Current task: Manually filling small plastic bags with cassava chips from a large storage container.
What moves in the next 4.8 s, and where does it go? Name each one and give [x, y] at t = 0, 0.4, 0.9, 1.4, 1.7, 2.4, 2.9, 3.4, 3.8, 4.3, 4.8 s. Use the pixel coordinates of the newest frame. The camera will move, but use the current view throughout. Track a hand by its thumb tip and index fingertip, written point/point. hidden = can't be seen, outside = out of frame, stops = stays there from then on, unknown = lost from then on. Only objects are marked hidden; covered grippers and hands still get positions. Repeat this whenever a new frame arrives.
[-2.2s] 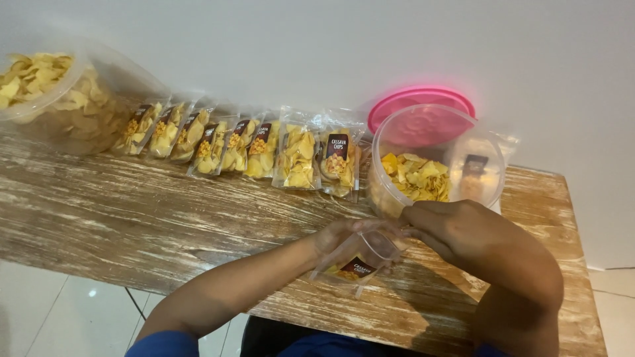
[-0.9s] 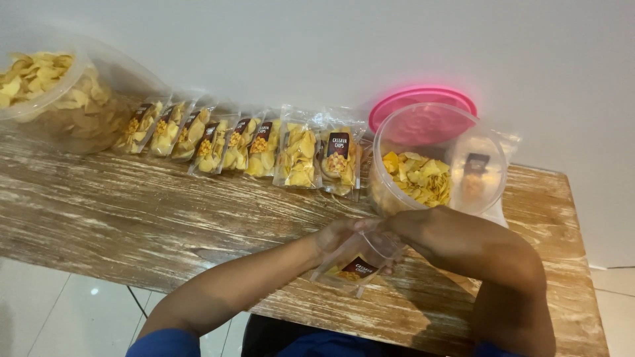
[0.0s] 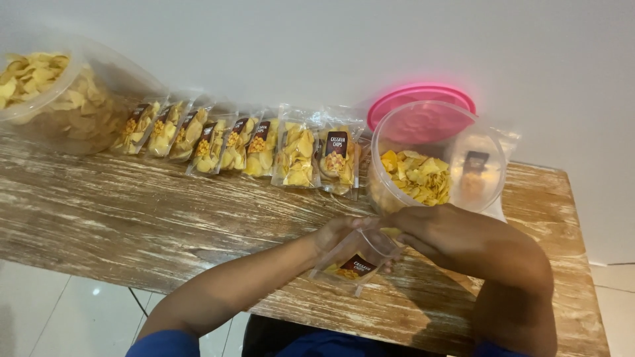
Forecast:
large curled yellow cassava chip: hidden hidden hidden hidden hidden hidden hidden hidden hidden [414, 192] [429, 162]
left hand: [363, 221]/[403, 233] [361, 222]/[383, 230] [365, 224]/[402, 229] [367, 224]/[404, 232] [362, 225]/[403, 239] [367, 212]/[409, 217] [372, 220]/[410, 221] [372, 232]/[411, 231] [371, 220]/[412, 224] [367, 223]/[411, 229] [363, 220]/[406, 227]
right hand: [396, 236]/[373, 227] [388, 235]/[410, 244] [392, 237]/[376, 231] [418, 228]/[380, 229] [403, 231]/[383, 230] [410, 189]/[392, 161] [407, 194]/[388, 178] [408, 207]/[384, 192] [425, 201]/[381, 186] [427, 196]/[395, 180] [429, 179]/[423, 172]

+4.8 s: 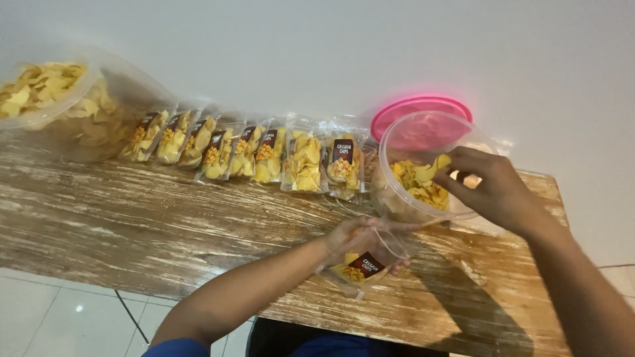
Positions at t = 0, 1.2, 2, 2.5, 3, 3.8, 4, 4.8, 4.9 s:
clear cassava chips pouch with brown label: [363, 261] [364, 269] [363, 278] [366, 275] [367, 273] [370, 276] [373, 281] [372, 271] [371, 271]
large curled yellow cassava chip: [437, 166] [413, 257] [404, 273] [402, 267] [404, 262] [391, 268] [384, 282] [376, 272] [374, 273]
left hand: [376, 221]/[415, 228] [377, 241]/[414, 250] [380, 250]/[410, 253] [386, 246]/[421, 258] [385, 244]/[417, 253] [388, 247]/[409, 261] [394, 256]/[414, 261] [392, 246]/[420, 236] [393, 249]/[418, 239]
right hand: [438, 181]/[431, 176] [429, 249]/[421, 248] [416, 269]/[409, 261] [411, 268]/[414, 248] [411, 261]/[419, 250] [419, 269]/[420, 274] [418, 272]/[405, 271] [400, 285]/[394, 271] [401, 284]/[396, 271]

